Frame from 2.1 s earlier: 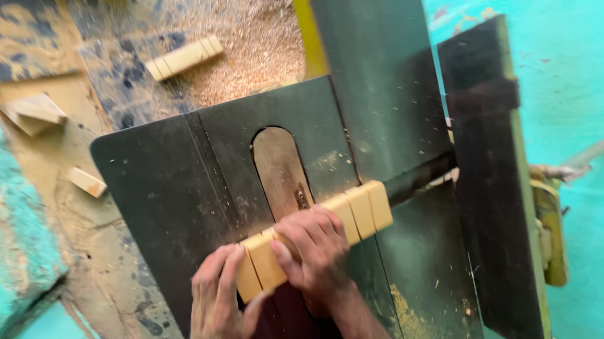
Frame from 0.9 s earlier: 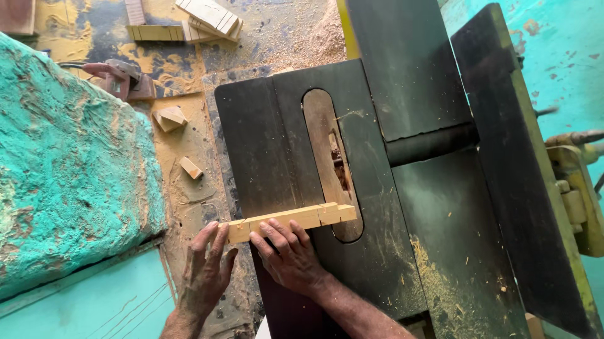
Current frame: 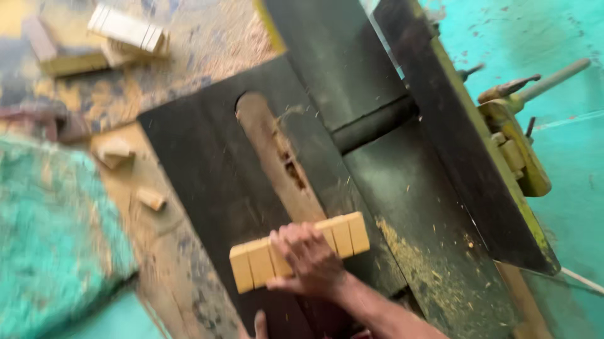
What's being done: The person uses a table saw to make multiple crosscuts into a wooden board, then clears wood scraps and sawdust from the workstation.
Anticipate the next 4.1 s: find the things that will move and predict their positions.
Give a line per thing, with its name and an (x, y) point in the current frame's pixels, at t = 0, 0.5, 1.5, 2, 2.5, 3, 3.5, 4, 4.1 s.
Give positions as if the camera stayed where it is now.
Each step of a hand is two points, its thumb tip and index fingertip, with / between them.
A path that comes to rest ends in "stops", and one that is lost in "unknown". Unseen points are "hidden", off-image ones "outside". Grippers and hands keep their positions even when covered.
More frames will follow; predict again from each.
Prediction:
pale wooden board with saw cuts: (299, 251) (331, 255) (330, 185) (334, 189) (320, 164) (322, 163) (313, 168) (271, 230) (270, 233)
left hand: (265, 288)/(250, 284) (263, 297)/(265, 288) (295, 238)/(274, 205) (281, 250)/(282, 238) (282, 210)/(266, 170) (276, 198)/(267, 154) (269, 207)/(257, 167) (198, 233)/(216, 234) (198, 234)/(217, 233)
right hand: (266, 289)/(275, 234) (298, 282)/(310, 237) (304, 178)/(307, 169) (303, 154)/(305, 149) (299, 154)/(302, 151) (296, 150)/(301, 152) (283, 161)/(292, 161) (222, 247)/(242, 239) (221, 249)/(240, 239)

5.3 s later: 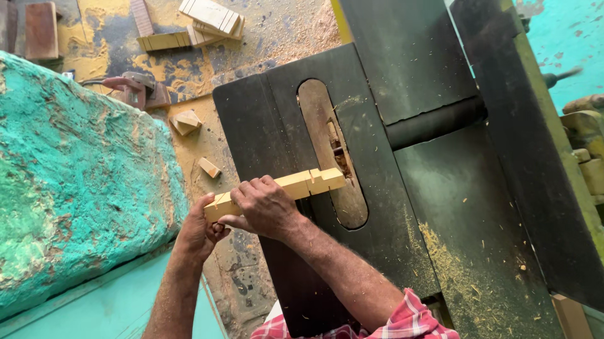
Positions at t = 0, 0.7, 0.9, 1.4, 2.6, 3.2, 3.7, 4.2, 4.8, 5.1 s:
pale wooden board with saw cuts: (275, 194) (329, 191) (335, 189) (348, 154) (350, 149) (366, 178) (367, 177) (373, 182) (363, 154) (365, 156)
left hand: (209, 196)/(220, 203) (288, 232)/(262, 189) (298, 218)/(283, 178) (324, 190)/(310, 166) (313, 187)/(299, 142) (319, 210)/(312, 167) (322, 217)/(312, 191) (320, 237)/(319, 223) (322, 192)/(311, 147) (321, 186)/(314, 142)
right hand: (220, 222)/(242, 197) (283, 200)/(291, 179) (296, 201)/(302, 174) (322, 162)/(322, 150) (311, 147)/(317, 140) (327, 174)/(332, 166) (336, 168)/(337, 156) (336, 165)/(336, 157) (330, 146)/(332, 140) (331, 145)/(335, 140)

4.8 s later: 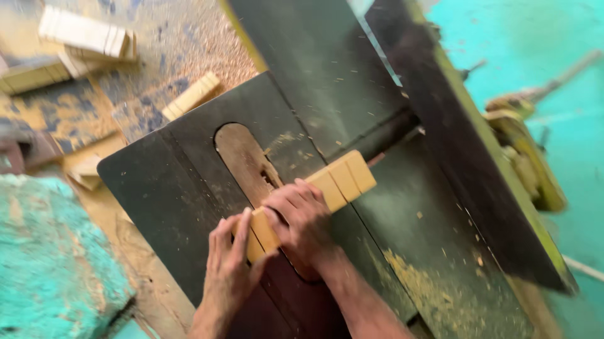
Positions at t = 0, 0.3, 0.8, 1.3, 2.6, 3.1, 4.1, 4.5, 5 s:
pale wooden board with saw cuts: (308, 204) (310, 203) (309, 193) (309, 190) (221, 250) (194, 242) (195, 238) (244, 276) (288, 246)
left hand: (271, 254)/(246, 211) (270, 246)/(248, 203) (269, 238)/(247, 196) (267, 234)/(245, 190) (156, 288)/(167, 272) (128, 274)/(135, 256) (102, 274)/(141, 260) (184, 300)/(165, 281) (250, 287)/(233, 254)
right hand: (266, 208)/(268, 201) (268, 204)/(271, 198) (264, 196)/(269, 189) (263, 191)/(268, 184) (162, 302)/(181, 288) (136, 280)/(146, 249) (148, 310)/(153, 258) (190, 301)/(199, 270) (254, 290)/(246, 263)

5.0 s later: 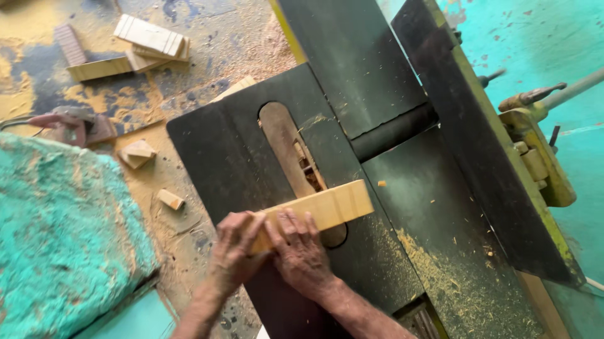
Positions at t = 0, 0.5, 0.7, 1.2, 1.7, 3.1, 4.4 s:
pale wooden board with saw cuts: (307, 215) (323, 208) (319, 266) (320, 267) (329, 209) (319, 182) (344, 200)
left hand: (267, 252)/(259, 214) (259, 223)/(236, 189) (294, 276)/(264, 237) (306, 328)/(282, 288) (296, 257)/(279, 217) (283, 226)/(268, 182) (308, 252)/(294, 226)
right hand: (272, 252)/(270, 222) (301, 234)/(312, 185) (309, 249)/(339, 203) (290, 282)/(292, 263) (304, 205)/(305, 196) (294, 172)/(297, 173) (320, 188)/(321, 181)

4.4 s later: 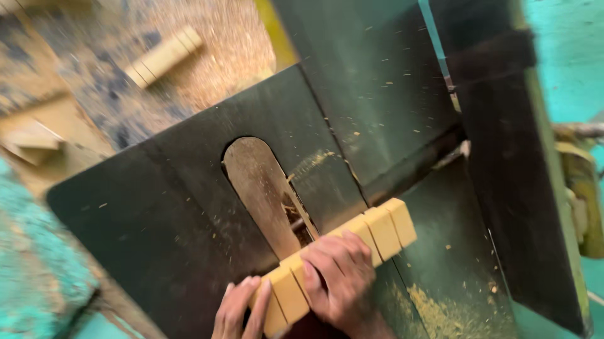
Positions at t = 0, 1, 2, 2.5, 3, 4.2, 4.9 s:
pale wooden board with saw cuts: (335, 264) (331, 241) (234, 294) (223, 294) (218, 290) (185, 279) (90, 125)
left hand: (281, 315)/(263, 289) (276, 291)/(256, 246) (138, 301)/(166, 289) (122, 304)/(147, 281) (124, 284)/(140, 286) (141, 316)/(166, 302) (110, 169)/(100, 157)
right hand: (305, 262)/(307, 253) (297, 224)/(301, 220) outside/(184, 335) outside/(157, 334) outside/(147, 335) outside/(232, 334) (214, 13)/outside

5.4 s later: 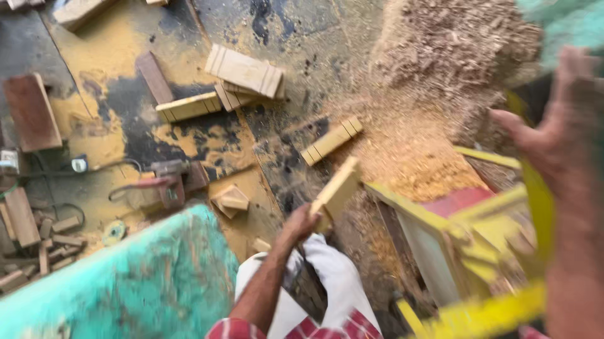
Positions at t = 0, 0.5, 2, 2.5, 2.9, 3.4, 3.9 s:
pale wooden board with saw cuts: (335, 193) (356, 124) (356, 124) (356, 124) (356, 124) hidden hidden
pale wooden board with saw cuts: (189, 107) (189, 107) (317, 199) (348, 321) outside outside outside
left hand: (318, 215)/(315, 211) (281, 134)/(279, 130) (252, 178)/(260, 168) (294, 313)/(289, 274) outside outside outside
right hand: (496, 120)/(559, 62) (358, 115)/(384, 68) (282, 207)/(303, 175) outside outside outside outside

